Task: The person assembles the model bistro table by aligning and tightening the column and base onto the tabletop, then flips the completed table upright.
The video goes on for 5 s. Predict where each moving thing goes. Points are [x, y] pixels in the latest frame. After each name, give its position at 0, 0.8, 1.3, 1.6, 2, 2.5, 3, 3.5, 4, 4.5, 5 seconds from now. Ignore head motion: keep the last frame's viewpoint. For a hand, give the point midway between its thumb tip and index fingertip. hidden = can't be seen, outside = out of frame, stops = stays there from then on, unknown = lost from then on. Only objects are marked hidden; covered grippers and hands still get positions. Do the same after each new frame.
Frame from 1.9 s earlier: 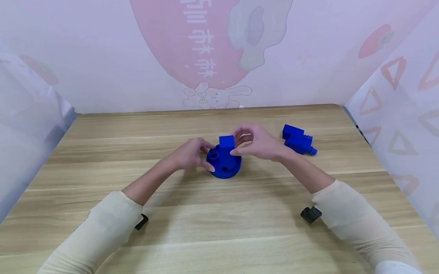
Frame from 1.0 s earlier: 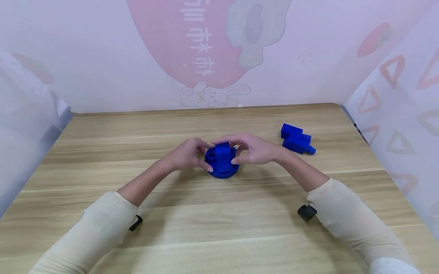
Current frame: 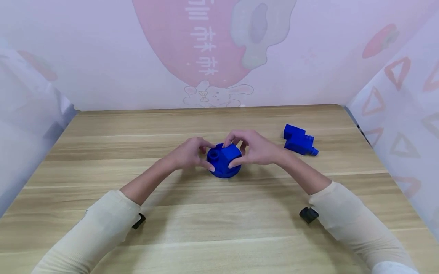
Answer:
blue square threaded leg: [230, 158] [232, 160] [231, 160] [231, 160] [230, 165] [228, 164] [224, 160] [221, 162] [224, 158] [228, 156] [230, 159]
right hand: [219, 156] [219, 161] [220, 160] [219, 162] [214, 167] [215, 165] [210, 162] [211, 158] [214, 155] [215, 157] [223, 159]

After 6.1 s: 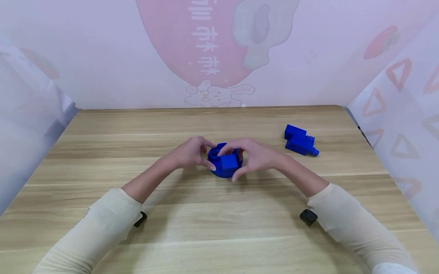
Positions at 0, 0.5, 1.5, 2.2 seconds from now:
right hand: [218, 167] [218, 164] [219, 164] [235, 153]

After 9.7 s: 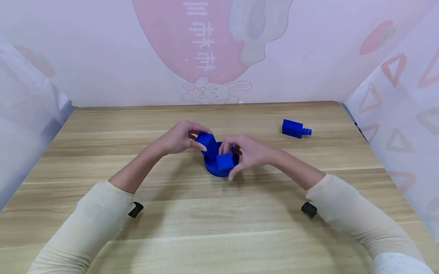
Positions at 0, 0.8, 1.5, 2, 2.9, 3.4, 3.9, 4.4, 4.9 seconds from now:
blue square threaded leg: [224, 164] [221, 158] [216, 160] [221, 156] [224, 154] [227, 157] [227, 159] [227, 160] [224, 163]
right hand: [219, 167] [214, 160] [208, 156] [215, 156] [214, 153] [220, 159] [216, 158] [217, 159] [215, 164]

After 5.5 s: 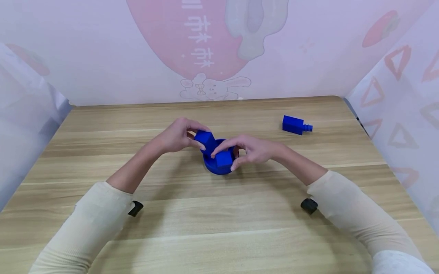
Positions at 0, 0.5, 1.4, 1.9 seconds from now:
right hand: [213, 163] [213, 162] [214, 162] [229, 151]

